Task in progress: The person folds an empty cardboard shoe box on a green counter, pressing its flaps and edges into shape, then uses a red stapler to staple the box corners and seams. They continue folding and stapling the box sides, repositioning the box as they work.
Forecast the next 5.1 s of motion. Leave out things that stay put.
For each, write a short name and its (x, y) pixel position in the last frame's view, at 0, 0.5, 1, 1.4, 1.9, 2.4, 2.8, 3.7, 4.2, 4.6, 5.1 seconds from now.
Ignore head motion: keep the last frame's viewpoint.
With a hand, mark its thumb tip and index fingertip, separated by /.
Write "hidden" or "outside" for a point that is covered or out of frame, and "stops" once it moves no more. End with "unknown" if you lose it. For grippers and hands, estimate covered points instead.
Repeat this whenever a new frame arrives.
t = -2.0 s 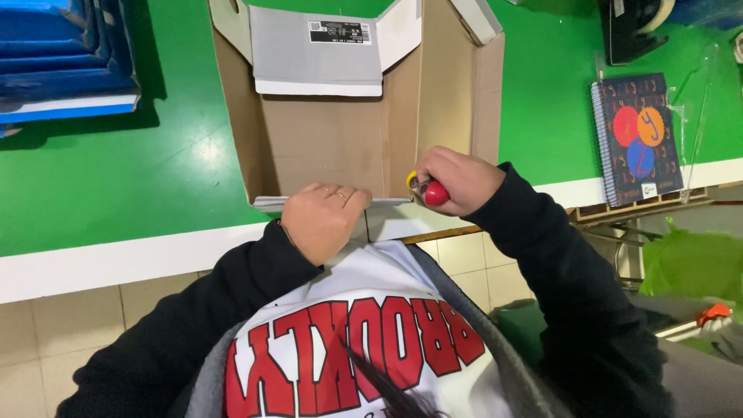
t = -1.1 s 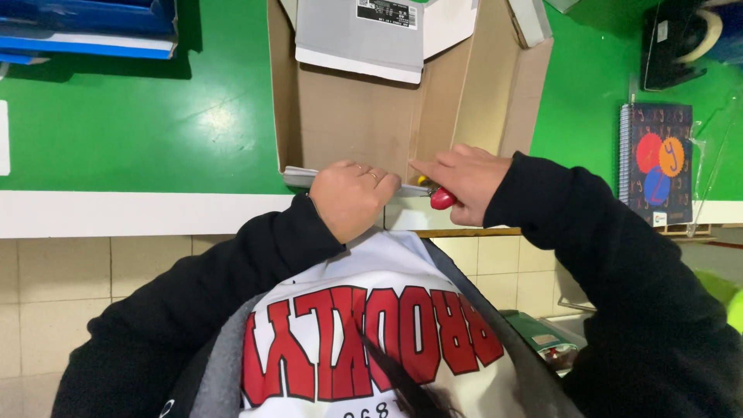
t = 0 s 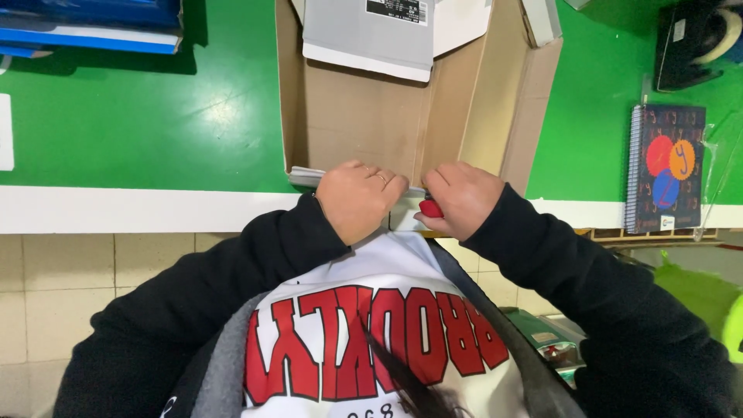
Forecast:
open cardboard shoe box: (412, 88) (414, 89) (415, 90) (416, 91) (422, 92) (425, 99) (426, 101) (427, 101) (426, 98) stops
red and yellow stapler: (431, 206) (431, 207) (430, 203) (462, 176) (453, 166) (427, 174) (431, 170) (452, 172) (440, 200) (441, 205) (436, 201)
left hand: (388, 198)/(397, 184) (388, 200)/(398, 184) (389, 200)/(398, 185) (390, 200)/(416, 175) (387, 194)/(439, 163) (385, 200)/(430, 175) (387, 200)/(423, 177) (389, 199)/(422, 176) (390, 200)/(403, 188) stops
right hand: (419, 217)/(432, 188) (418, 215)/(432, 191) (421, 209)/(433, 191) (451, 202)/(463, 161) (444, 182)/(456, 160) (418, 186)/(427, 157) (419, 190)/(426, 158) (436, 201)/(450, 164) (451, 204)/(431, 173) (457, 208)/(437, 194) (456, 212)/(437, 187)

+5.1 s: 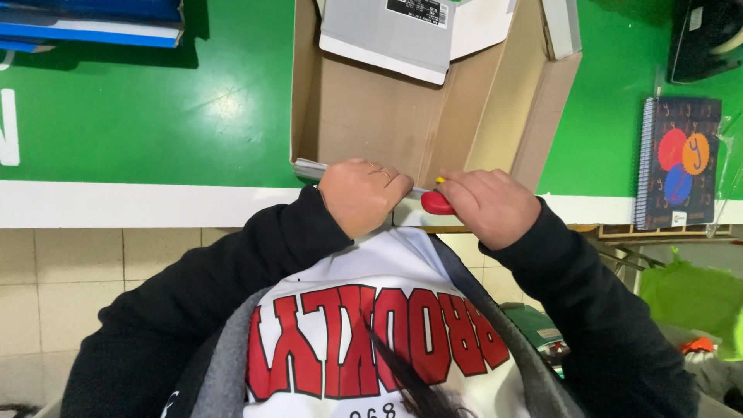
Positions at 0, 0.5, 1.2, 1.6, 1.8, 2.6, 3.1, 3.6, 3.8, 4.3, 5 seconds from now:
red and yellow stapler: (439, 199) (436, 207) (438, 207) (438, 208) (438, 208) (438, 204) (427, 205) (383, 195) (381, 191) (408, 163) (382, 167)
left hand: (392, 196)/(400, 186) (392, 195)/(398, 186) (394, 196)/(401, 185) (393, 197)/(403, 185) (393, 197)/(402, 185) (393, 200)/(403, 185) (321, 174)/(336, 166) (320, 176)/(333, 169) (318, 175)/(331, 169) (323, 179)/(356, 156) (334, 170)/(381, 169)
right hand: (459, 209)/(440, 185) (448, 210)/(433, 193) (430, 233)/(439, 197) (432, 224)/(425, 188) (431, 223)/(425, 188) (429, 215)/(425, 189) (419, 218)/(415, 184) (376, 211)/(368, 176) (375, 207)/(367, 176) (400, 174)/(400, 149) (383, 158)/(378, 150)

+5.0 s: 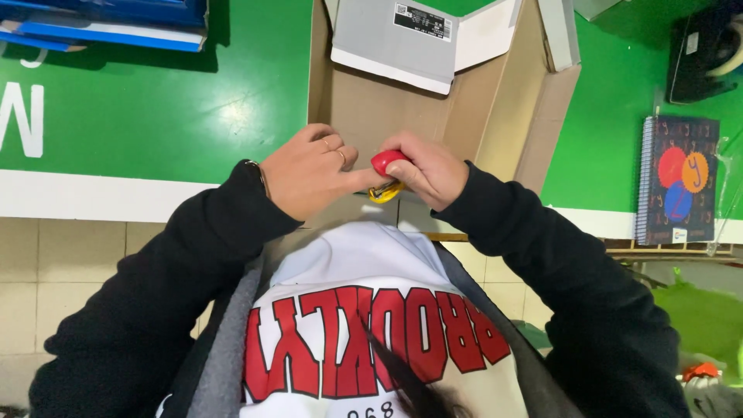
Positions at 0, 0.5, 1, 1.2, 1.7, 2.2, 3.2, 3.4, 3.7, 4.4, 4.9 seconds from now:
red and yellow stapler: (389, 173) (391, 167) (392, 167) (392, 169) (402, 174) (388, 205) (395, 194) (394, 193) (395, 192) (345, 184) (332, 178)
left hand: (343, 174)/(388, 174) (341, 174)/(385, 167) (341, 173)/(386, 163) (343, 176)/(381, 167) (338, 179)/(378, 174) (352, 183)/(350, 177) (355, 187)/(351, 179) (356, 186)/(352, 179) (343, 185)/(339, 173) (309, 174)/(313, 144) (290, 180)/(309, 141)
right hand: (391, 164)/(386, 157) (390, 166)/(387, 149) (402, 183)/(390, 147) (403, 183)/(388, 150) (413, 189)/(396, 167) (406, 207)/(394, 190) (383, 220)/(383, 178) (381, 212)/(384, 177) (383, 207)/(388, 179) (335, 213)/(333, 161) (318, 204)/(318, 154)

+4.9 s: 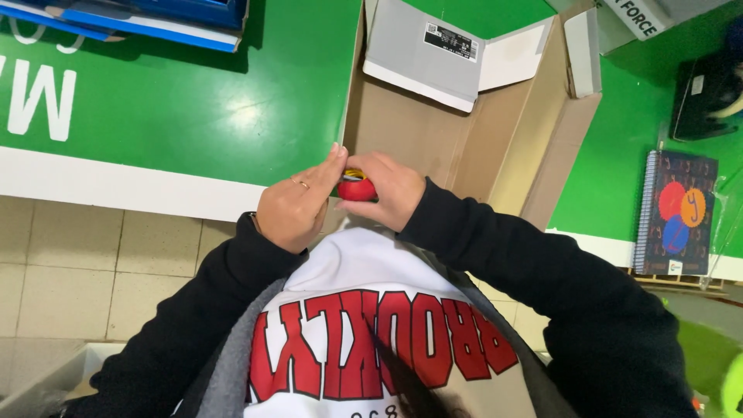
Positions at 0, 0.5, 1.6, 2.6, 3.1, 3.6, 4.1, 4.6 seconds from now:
red and yellow stapler: (356, 186) (383, 191) (416, 241) (439, 273) (433, 255) (425, 251) (403, 234) (424, 234)
left hand: (318, 185)/(341, 148) (321, 193)/(342, 153) (401, 293)/(405, 249) (402, 304)/(397, 271) (404, 285)/(424, 249) (401, 276)/(413, 242) (389, 251)/(391, 217) (401, 272)/(400, 230)
right hand: (341, 210)/(345, 161) (369, 221)/(377, 171) (429, 255)/(414, 214) (448, 302)/(431, 256) (441, 272)/(424, 245) (431, 269)/(422, 240) (394, 268)/(402, 220) (455, 246)/(426, 213)

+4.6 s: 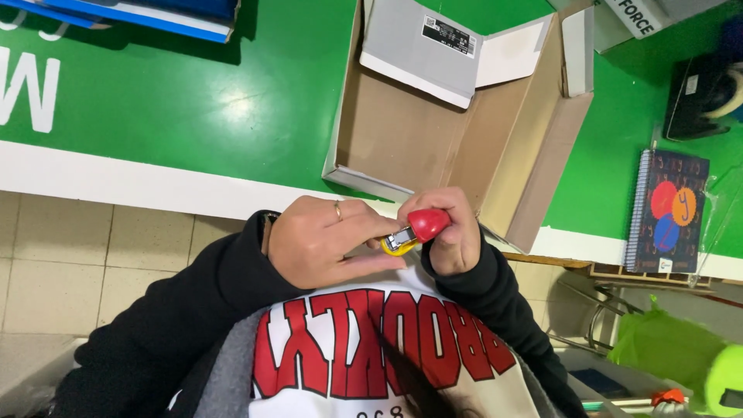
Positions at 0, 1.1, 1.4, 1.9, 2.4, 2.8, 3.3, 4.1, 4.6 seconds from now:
red and yellow stapler: (418, 230) (407, 205) (411, 193) (398, 201) (402, 196) (397, 198) (397, 202) (386, 176) (350, 185)
left hand: (395, 267)/(396, 224) (394, 214)/(405, 200) (390, 214)/(392, 188) (383, 213)/(380, 192) (387, 211)/(381, 191) (385, 207)/(383, 190) (384, 211)/(381, 195) (324, 176)/(330, 164) (319, 176)/(331, 162)
right hand: (450, 242)/(420, 209) (438, 202)/(412, 184) (444, 191)/(414, 179) (395, 219)/(403, 189) (398, 214)/(396, 190) (394, 215)/(397, 186) (406, 214)/(396, 180) (390, 194)/(387, 143) (334, 209)/(347, 153)

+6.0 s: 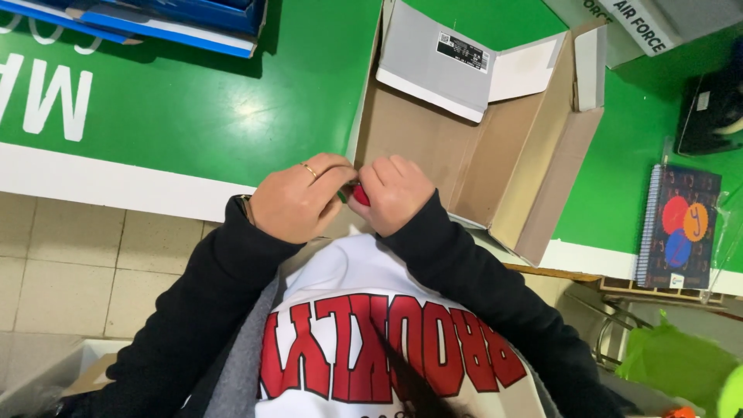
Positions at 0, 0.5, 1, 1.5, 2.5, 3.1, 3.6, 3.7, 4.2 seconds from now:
red and yellow stapler: (362, 192) (431, 185) (406, 185) (393, 189) (392, 187) (398, 186) (408, 192) (409, 192) (415, 201)
left hand: (336, 196)/(351, 174) (342, 192)/(354, 175) (362, 185)/(367, 178) (364, 190)/(370, 181) (367, 192)/(370, 185) (381, 199)/(384, 187) (393, 211)/(400, 197) (392, 213)/(397, 198) (395, 233)/(404, 210)
right hand: (354, 192)/(367, 182) (395, 202)/(424, 161) (391, 189)/(396, 157) (372, 213)/(391, 147) (373, 214)/(391, 165) (375, 210)/(396, 150) (385, 213)/(409, 139) (385, 214)/(414, 141) (388, 228)/(428, 143)

